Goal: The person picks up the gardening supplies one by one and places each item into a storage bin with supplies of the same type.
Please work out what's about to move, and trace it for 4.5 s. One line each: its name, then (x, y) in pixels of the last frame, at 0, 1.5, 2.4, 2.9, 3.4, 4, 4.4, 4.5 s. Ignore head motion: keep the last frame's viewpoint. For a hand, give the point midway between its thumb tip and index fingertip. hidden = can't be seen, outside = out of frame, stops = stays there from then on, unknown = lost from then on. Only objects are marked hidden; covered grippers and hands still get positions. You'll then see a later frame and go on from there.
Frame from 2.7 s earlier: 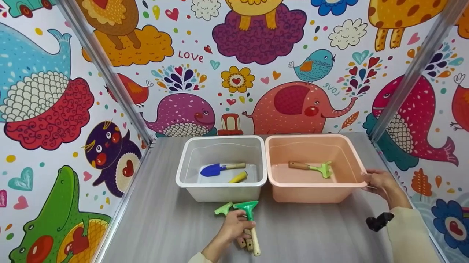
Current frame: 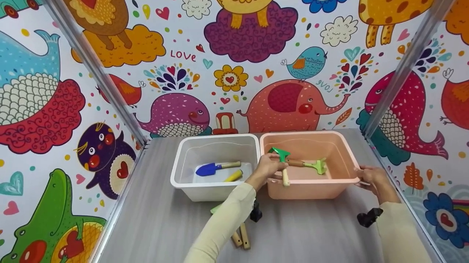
dark green rake with wooden handle: (283, 167) (289, 171) (298, 175) stops
left hand: (284, 164) (289, 170) (287, 174) (282, 181) (268, 200) (246, 207) (237, 209) (237, 212)

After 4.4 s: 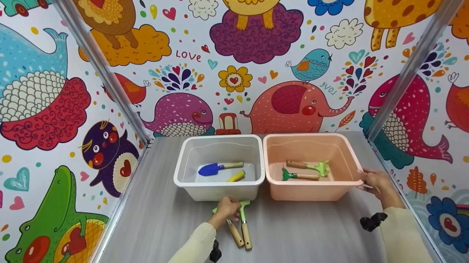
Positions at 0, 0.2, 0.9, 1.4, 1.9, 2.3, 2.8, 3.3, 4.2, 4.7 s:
light green rake with wooden handle: (244, 224) (244, 224) (244, 224) (248, 226) (251, 227) (256, 224) (261, 224) (267, 223) (273, 217) (274, 209)
left hand: (239, 209) (239, 212) (240, 219) unknown

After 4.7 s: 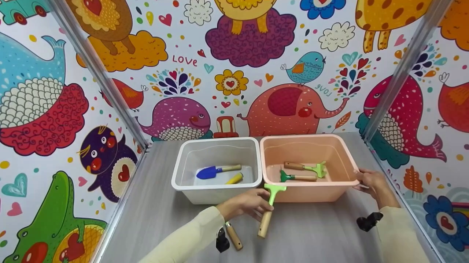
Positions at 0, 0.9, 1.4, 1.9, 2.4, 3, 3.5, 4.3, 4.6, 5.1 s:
light green rake with wooden handle: (269, 209) (274, 193) (273, 178) (279, 174) (283, 173) (285, 174) (305, 180) stops
left hand: (273, 207) (279, 193) (275, 175) (281, 172) (284, 175) (283, 176) (283, 173) (284, 175) (278, 184) (267, 192)

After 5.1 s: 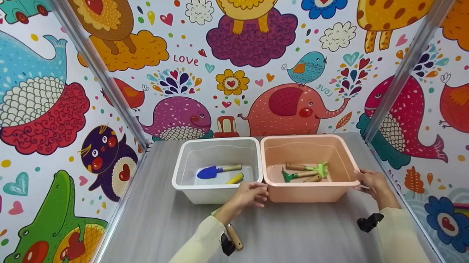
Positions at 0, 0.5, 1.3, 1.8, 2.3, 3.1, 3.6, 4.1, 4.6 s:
light green rake with wooden handle: (229, 227) (229, 227) (229, 227) (229, 227) (229, 227) (230, 226) (232, 227) (241, 223) (249, 224)
left hand: (267, 191) (246, 200) (223, 220) (220, 226) (227, 227) (228, 226) (229, 225) (241, 221) (249, 221)

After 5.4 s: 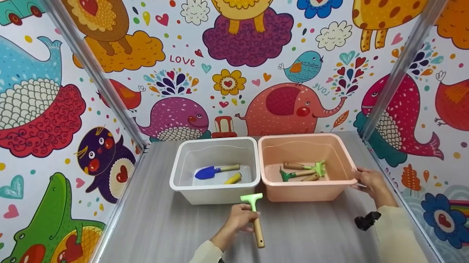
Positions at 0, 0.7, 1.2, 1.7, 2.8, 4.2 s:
light green rake with wooden handle: (256, 219) (266, 217) (270, 207) (276, 191) (282, 172) (287, 176)
left hand: (257, 215) (269, 214) (274, 203) (278, 191) (284, 172) (285, 176)

